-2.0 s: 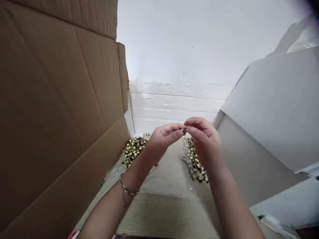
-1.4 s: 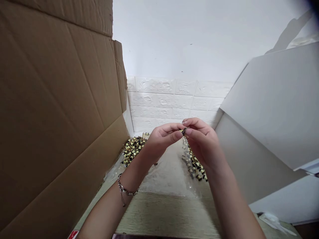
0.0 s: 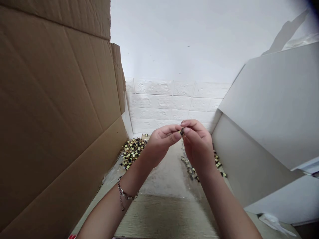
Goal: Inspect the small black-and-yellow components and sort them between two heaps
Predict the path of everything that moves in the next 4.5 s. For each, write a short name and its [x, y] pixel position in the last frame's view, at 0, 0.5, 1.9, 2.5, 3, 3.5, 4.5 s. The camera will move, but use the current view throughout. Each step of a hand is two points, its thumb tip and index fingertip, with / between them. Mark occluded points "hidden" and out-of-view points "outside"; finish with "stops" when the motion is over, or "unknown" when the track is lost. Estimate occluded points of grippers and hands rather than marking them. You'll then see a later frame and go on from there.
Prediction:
small black-and-yellow component: [182, 133] [179, 129] [171, 126] [170, 125] [168, 125] [170, 128] [173, 126]
left hand: [182, 133]/[187, 128] [179, 132]/[179, 127] [170, 126]/[172, 124] [169, 124]/[169, 121] [167, 122]/[170, 121] [168, 124]/[172, 123] [173, 126]/[174, 124]
right hand: [184, 129]/[184, 127] [181, 127]/[180, 125] [175, 127]/[175, 133] [174, 127]/[173, 131] [178, 123]/[175, 122] [172, 132]/[171, 138] [173, 129]/[173, 134]

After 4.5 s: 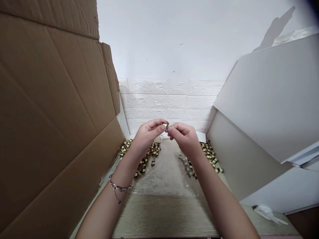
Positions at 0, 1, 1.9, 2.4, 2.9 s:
small black-and-yellow component: [166, 125] [170, 126] [169, 130] [167, 122] [162, 134]
left hand: [167, 126]/[168, 123] [168, 129]/[167, 121] [170, 133]/[171, 126] [171, 128]/[168, 120] [168, 136]/[165, 130]
right hand: [168, 129]/[168, 134] [172, 123]/[167, 125] [176, 117]/[167, 130] [181, 117]/[172, 130] [178, 129]/[173, 142]

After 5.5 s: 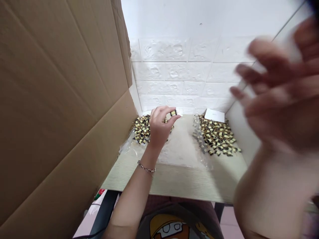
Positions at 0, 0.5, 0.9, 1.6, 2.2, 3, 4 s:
small black-and-yellow component: [173, 113] [181, 117] [182, 118] [184, 120] [181, 119] [182, 120] [179, 118]
left hand: [180, 116]/[176, 110] [187, 120]/[184, 115] [187, 121]/[185, 116] [189, 123]/[187, 118] [187, 122]/[183, 117] [187, 122]/[184, 117] [185, 121]/[180, 116]

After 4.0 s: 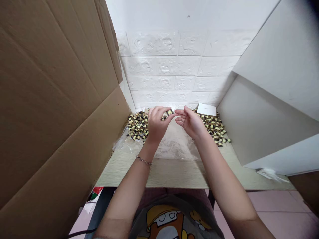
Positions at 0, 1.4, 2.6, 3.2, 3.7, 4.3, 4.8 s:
small black-and-yellow component: [170, 112] [171, 113] [171, 113] [172, 117] [173, 118] [167, 114] [167, 113]
left hand: [175, 115]/[171, 110] [175, 115]/[172, 110] [177, 115]/[173, 110] [176, 120]/[174, 116] [174, 119]/[173, 117] [170, 114]/[167, 112] [172, 114]/[167, 112]
right hand: [185, 105]/[176, 111] [180, 110]/[180, 114] [179, 110]/[177, 112] [179, 114]/[179, 116] [175, 116]/[174, 118] [174, 116]/[172, 118] [179, 112]/[177, 115]

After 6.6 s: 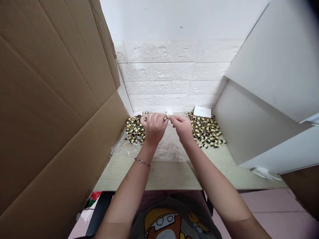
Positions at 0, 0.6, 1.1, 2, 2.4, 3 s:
right hand: [170, 117]/[169, 119] [174, 114]/[172, 117] [174, 115]/[174, 117] [179, 113]/[183, 121] [174, 115]/[177, 118] [174, 114]/[174, 117]

